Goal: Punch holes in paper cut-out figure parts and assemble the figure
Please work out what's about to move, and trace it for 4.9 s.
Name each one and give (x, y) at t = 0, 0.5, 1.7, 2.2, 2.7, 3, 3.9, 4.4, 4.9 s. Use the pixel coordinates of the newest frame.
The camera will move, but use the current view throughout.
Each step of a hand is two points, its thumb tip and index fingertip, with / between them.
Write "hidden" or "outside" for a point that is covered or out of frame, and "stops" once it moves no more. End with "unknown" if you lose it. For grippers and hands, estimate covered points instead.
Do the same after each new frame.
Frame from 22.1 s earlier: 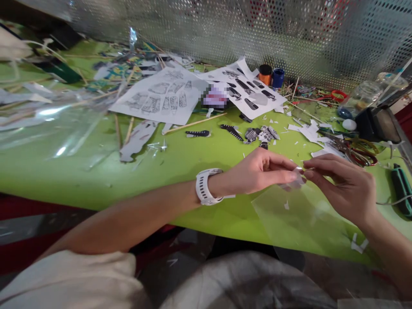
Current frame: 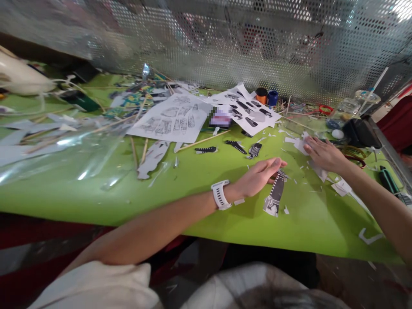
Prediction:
clear plastic film sheet: (301, 179) (291, 191) stops
black-and-white paper figure head and torso: (276, 189) (277, 183) (297, 150) (293, 155) (284, 164) (283, 167) (278, 163) stops
left hand: (284, 158)/(290, 169) (281, 155)/(289, 161) (283, 172)/(281, 172) (272, 162)/(272, 165) (278, 174)/(276, 172) (276, 176)/(271, 173) (272, 172)/(267, 173) (272, 173)/(267, 173) (272, 173)/(270, 173)
right hand: (304, 146)/(302, 139) (294, 179)/(283, 160) (303, 154)/(312, 155) (313, 147)/(312, 144) (303, 153)/(296, 151) (295, 148)/(296, 149) (292, 150)/(284, 151) stops

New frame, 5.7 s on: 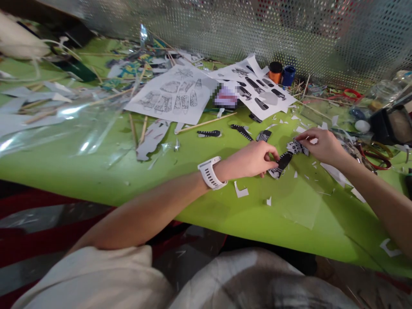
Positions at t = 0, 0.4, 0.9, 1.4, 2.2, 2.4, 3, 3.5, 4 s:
small patterned paper sleeve cut-out: (263, 136) (263, 136) (263, 136) (263, 136) (265, 135) (265, 134) (267, 135) (292, 151) (296, 165)
left hand: (280, 167)/(278, 166) (278, 167)/(277, 167) (274, 166)/(280, 163) (278, 172)/(286, 163) unknown
right hand: (302, 142)/(295, 142) (300, 141)/(298, 140) (302, 144)/(296, 144) (298, 150)/(288, 142) (298, 164)/(293, 146) (305, 159)/(298, 143) (299, 152)/(293, 141) (297, 151)/(294, 147) (301, 161)/(300, 161)

